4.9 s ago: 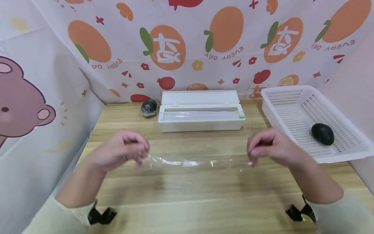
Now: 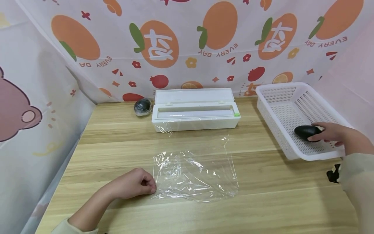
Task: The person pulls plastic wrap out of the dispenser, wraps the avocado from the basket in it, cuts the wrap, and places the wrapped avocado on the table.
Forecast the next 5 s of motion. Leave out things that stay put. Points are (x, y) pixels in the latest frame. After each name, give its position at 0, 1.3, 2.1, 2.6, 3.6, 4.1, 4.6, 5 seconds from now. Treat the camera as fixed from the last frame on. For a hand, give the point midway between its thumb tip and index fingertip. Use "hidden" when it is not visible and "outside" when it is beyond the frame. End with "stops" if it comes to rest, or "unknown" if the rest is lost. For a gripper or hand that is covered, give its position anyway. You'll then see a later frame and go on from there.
dark green avocado: (308, 133) (303, 122) (266, 125) (225, 146) (193, 169) (193, 171) stops
right hand: (304, 133) (295, 123) (257, 128) (217, 148) (184, 169) (183, 171) (183, 173) (184, 175)

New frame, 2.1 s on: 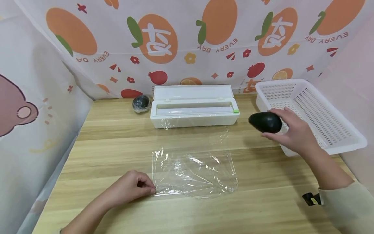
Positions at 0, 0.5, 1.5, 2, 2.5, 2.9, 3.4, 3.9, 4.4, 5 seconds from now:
dark green avocado: (265, 122) (224, 143) (192, 165) (192, 167) (192, 169) (192, 170) (192, 170) (192, 170) stops
left hand: (144, 193) (144, 193) (143, 196) (143, 195) (144, 193) (144, 194) (146, 188) (160, 187) (164, 189) (166, 175)
right hand: (256, 125) (216, 145) (182, 166) (182, 168) stops

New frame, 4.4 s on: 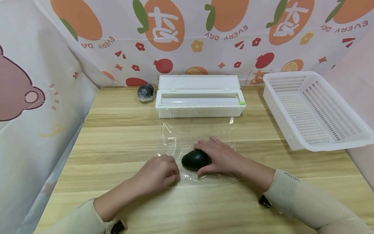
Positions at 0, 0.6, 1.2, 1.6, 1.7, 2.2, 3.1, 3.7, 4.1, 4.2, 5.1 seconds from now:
dark green avocado: (196, 160) (197, 158) (195, 159) (194, 155) (195, 154) (194, 154) (194, 152) (195, 150) stops
clear plastic wrap sheet: (198, 153) (197, 150) (197, 147) (195, 146) (196, 145) (196, 145) (196, 144) stops
left hand: (168, 178) (170, 165) (167, 161) (183, 155) (185, 154) (184, 150) (184, 146) (185, 150) stops
right hand: (186, 161) (186, 160) (183, 160) (183, 155) (184, 152) (194, 150) (184, 152) (186, 149) (185, 145) (186, 145) (186, 135)

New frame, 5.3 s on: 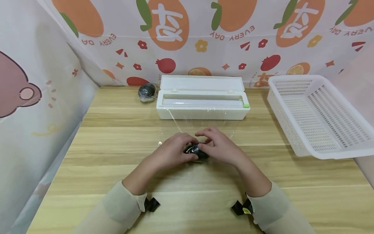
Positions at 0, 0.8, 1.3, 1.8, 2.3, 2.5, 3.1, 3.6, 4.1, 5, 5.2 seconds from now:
dark green avocado: (196, 152) (197, 152) (197, 150) (198, 148) (196, 145) (196, 145) (196, 142) (197, 139) (196, 136) (199, 132) (199, 130)
clear plastic wrap sheet: (197, 145) (198, 145) (198, 144) (198, 141) (197, 138) (197, 138) (197, 136) (197, 134) (196, 131) (199, 127) (199, 126)
left hand: (188, 152) (188, 150) (188, 149) (188, 145) (186, 145) (187, 143) (185, 139) (186, 141) (186, 136) (189, 131) (188, 129)
right hand: (187, 140) (194, 132) (191, 145) (190, 147) (186, 133) (185, 134) (188, 140) (188, 134) (189, 138) (193, 123) (191, 124)

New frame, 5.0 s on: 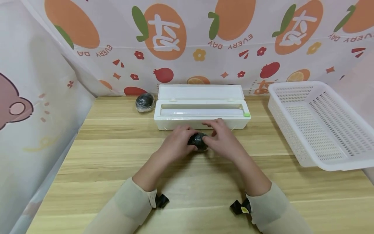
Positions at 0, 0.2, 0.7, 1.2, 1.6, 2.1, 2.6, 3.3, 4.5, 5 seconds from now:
left hand: (188, 141) (187, 139) (184, 135) (185, 139) (184, 137) (181, 137) (188, 139) (175, 131) (190, 134) (190, 133)
right hand: (191, 133) (190, 134) (189, 139) (190, 138) (194, 127) (189, 136) (189, 135) (190, 135) (192, 131) (200, 130)

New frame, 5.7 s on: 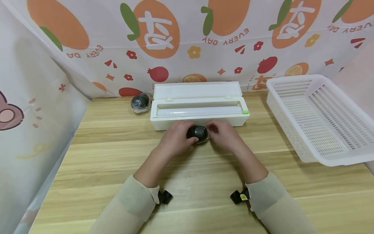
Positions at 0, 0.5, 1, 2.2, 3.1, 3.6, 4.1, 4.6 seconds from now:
clear plastic wrap sheet: (199, 133) (199, 131) (199, 130) (198, 133) (201, 136) (181, 139) stops
left hand: (187, 133) (187, 132) (187, 131) (186, 131) (187, 130) (223, 115) (235, 112) (237, 114)
right hand: (198, 130) (199, 128) (204, 125) (226, 109) stops

